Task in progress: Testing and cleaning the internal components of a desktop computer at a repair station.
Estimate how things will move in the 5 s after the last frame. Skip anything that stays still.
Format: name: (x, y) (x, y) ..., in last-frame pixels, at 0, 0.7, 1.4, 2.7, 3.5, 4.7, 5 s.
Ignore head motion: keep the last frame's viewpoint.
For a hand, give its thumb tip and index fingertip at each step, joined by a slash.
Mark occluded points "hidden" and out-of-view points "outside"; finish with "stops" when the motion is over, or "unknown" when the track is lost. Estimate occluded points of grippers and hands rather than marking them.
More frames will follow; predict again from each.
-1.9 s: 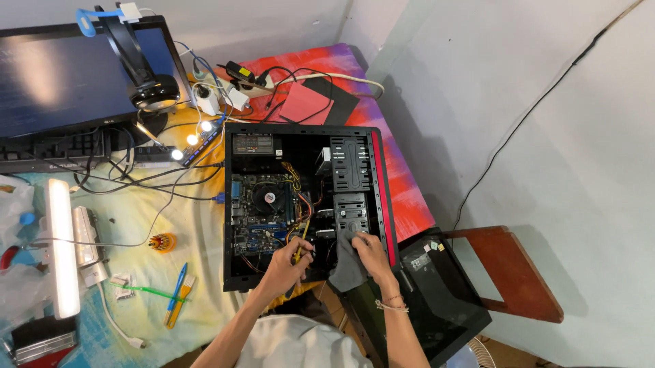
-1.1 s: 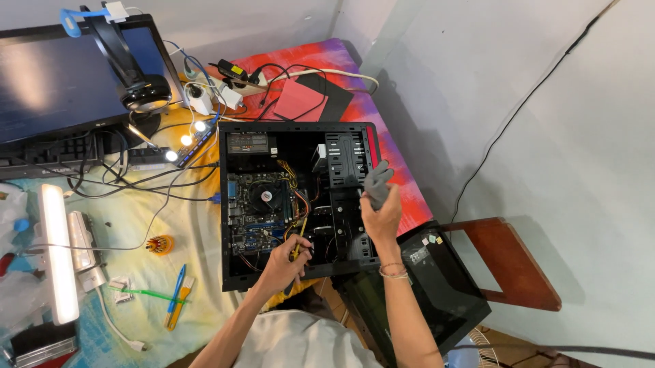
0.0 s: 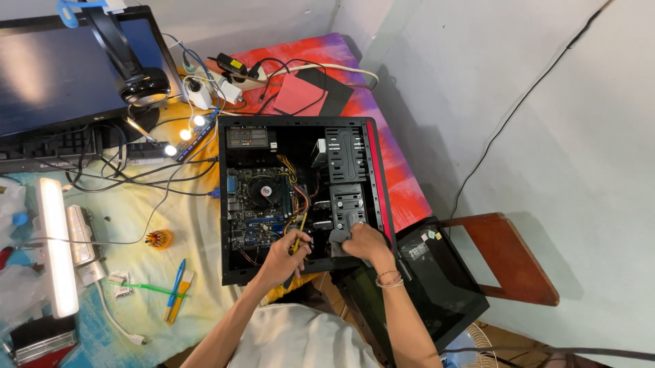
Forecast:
grey and yellow microfiber cloth: (339, 241) (312, 236) (266, 239) (178, 250) (82, 268) (97, 257) (64, 283)
yellow and black screwdriver: (297, 241) (269, 247) (241, 299) (149, 287) (38, 307) (40, 315) (54, 299)
left hand: (303, 248)/(309, 242) (279, 251)/(283, 245) (256, 249)/(251, 241) (168, 270)/(158, 264) (50, 295)/(54, 286) (53, 301)/(59, 288) (87, 296)/(76, 286)
right hand: (349, 248)/(353, 242) (314, 245)/(319, 249) (269, 216)/(277, 218) (180, 245)/(216, 232) (76, 254)/(124, 243) (130, 238)/(140, 244) (64, 277)/(72, 293)

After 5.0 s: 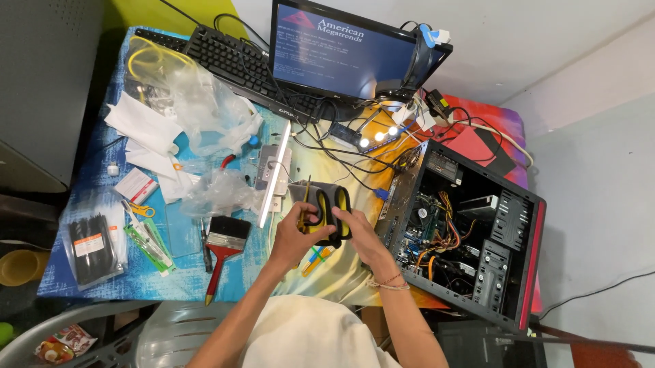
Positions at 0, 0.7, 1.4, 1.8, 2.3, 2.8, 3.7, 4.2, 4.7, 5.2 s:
grey and yellow microfiber cloth: (323, 210) (324, 202) (371, 240) (385, 239) (372, 256) (349, 235) (306, 170) (302, 142) (304, 109) (303, 95)
yellow and black screwdriver: (303, 216) (312, 228) (342, 239) (356, 243) (323, 238) (297, 239) (261, 180) (252, 145) (264, 118) (273, 126)
left hand: (331, 228)/(314, 214) (319, 213)/(330, 210) (374, 255)/(356, 220) (389, 248)/(373, 219) (340, 227)/(339, 216) (313, 225)/(312, 223) (277, 171)/(270, 161) (272, 139)/(266, 122) (283, 118)/(281, 102) (290, 125)/(291, 114)
right hand: (337, 207)/(334, 221) (322, 211)/(320, 208) (369, 246)/(367, 238) (384, 240)/(402, 236) (377, 244)/(366, 193) (354, 225)/(340, 168) (311, 154)/(315, 103) (310, 122)/(313, 87) (303, 94)/(319, 59) (301, 91)/(323, 56)

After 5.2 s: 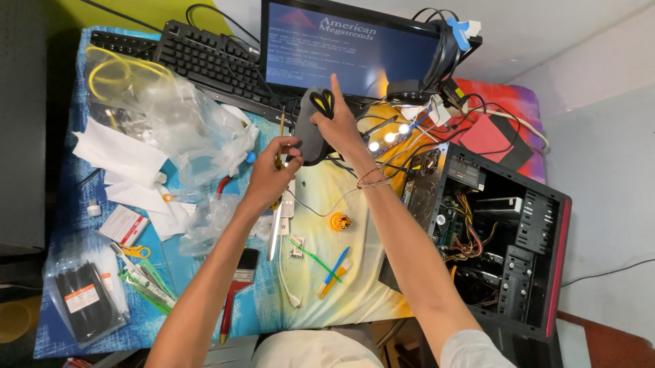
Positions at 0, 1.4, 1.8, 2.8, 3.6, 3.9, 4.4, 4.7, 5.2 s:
grey and yellow microfiber cloth: (312, 124) (317, 163) (320, 176) (329, 191) (331, 211) (319, 197) (301, 188) (301, 192) (306, 196)
yellow and black screwdriver: (278, 160) (285, 167) (284, 181) (291, 198) (294, 209) (293, 210) (270, 205) stops
left hand: (299, 158)/(297, 142) (305, 168)/(302, 150) (305, 181)/(302, 163) (313, 195)/(310, 178) (312, 209)/(311, 191) (313, 210)/(311, 192) (290, 202)/(288, 184) (287, 203)/(286, 187) (293, 201)/(290, 186)
right hand: (310, 121)/(333, 73) (300, 145)/(308, 87) (302, 158)/(308, 99) (310, 173)/(316, 115) (311, 198)/(316, 142) (303, 183)/(318, 129) (281, 175)/(297, 118) (281, 179)/(294, 120) (284, 180)/(295, 122)

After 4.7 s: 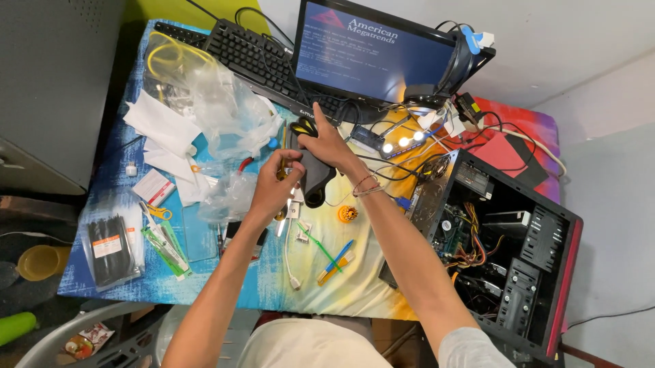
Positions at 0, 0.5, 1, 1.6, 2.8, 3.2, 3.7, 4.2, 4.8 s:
grey and yellow microfiber cloth: (312, 166) (316, 170) (321, 170) (323, 177) (354, 189) (386, 179) stops
yellow and black screwdriver: (281, 171) (287, 171) (296, 170) (297, 175) (325, 210) (358, 220) (403, 209) (392, 208) (368, 201)
left hand: (299, 171)/(299, 157) (304, 171)/(303, 158) (310, 170)/(310, 159) (309, 177)/(309, 164) (326, 211)/(329, 187) (346, 236)/(357, 199) (383, 219)/(383, 196) (386, 226)/(380, 204) (354, 182)/(355, 161)
right hand: (296, 149)/(314, 102) (299, 150)/(315, 104) (307, 151)/(321, 105) (309, 159)/(324, 113) (362, 179)/(361, 163) (396, 182)/(395, 171) (387, 193)/(381, 187) (372, 215)/(371, 208) (366, 213)/(368, 210)

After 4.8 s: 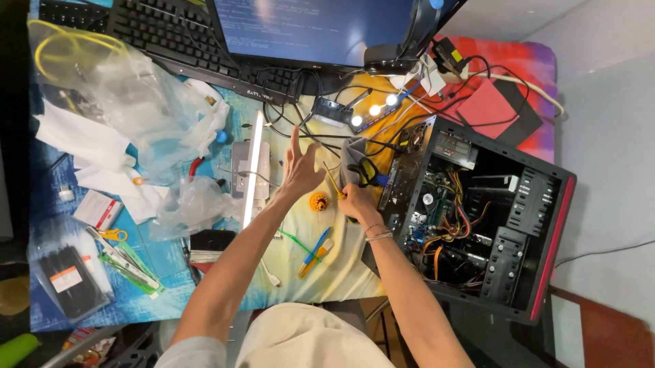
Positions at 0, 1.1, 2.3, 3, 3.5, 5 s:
black USB cable: (302, 118) (314, 133) (326, 109) (323, 173) (298, 153) (258, 124)
left hand: (320, 171)/(319, 146) (314, 165)/(314, 148) (325, 110)/(330, 98) (371, 184)/(380, 191) (268, 153)/(276, 154) (248, 113)/(248, 124)
right hand: (342, 197)/(346, 191) (339, 126)/(335, 121) (341, 116)/(328, 119) (320, 135)/(321, 148) (334, 153)/(323, 146) (252, 92)/(245, 85)

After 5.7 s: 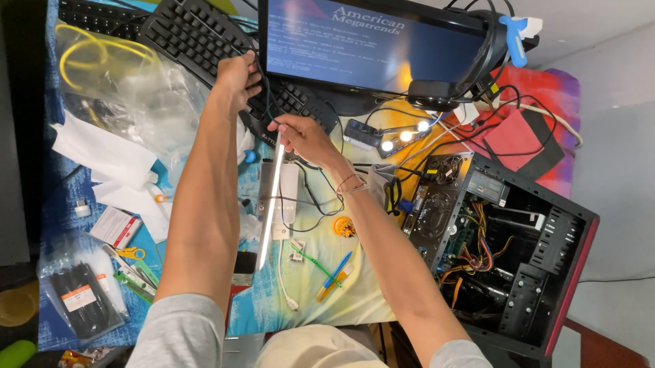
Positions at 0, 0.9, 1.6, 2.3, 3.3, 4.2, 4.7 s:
black USB cable: (268, 100) (282, 125) (276, 102) (323, 135) (428, 287) (433, 262) (372, 267)
left hand: (251, 52)/(249, 69) (253, 102)/(256, 96) (246, 57)/(253, 59) (273, 120)/(273, 114) (430, 300)/(432, 289) (449, 236)/(440, 223) (409, 207)/(412, 200)
right hand: (283, 126)/(271, 132) (307, 156)/(307, 168) (302, 156)/(299, 163) (371, 179)/(370, 191) (444, 237)/(430, 236) (450, 265)/(438, 255) (477, 226)/(469, 218)

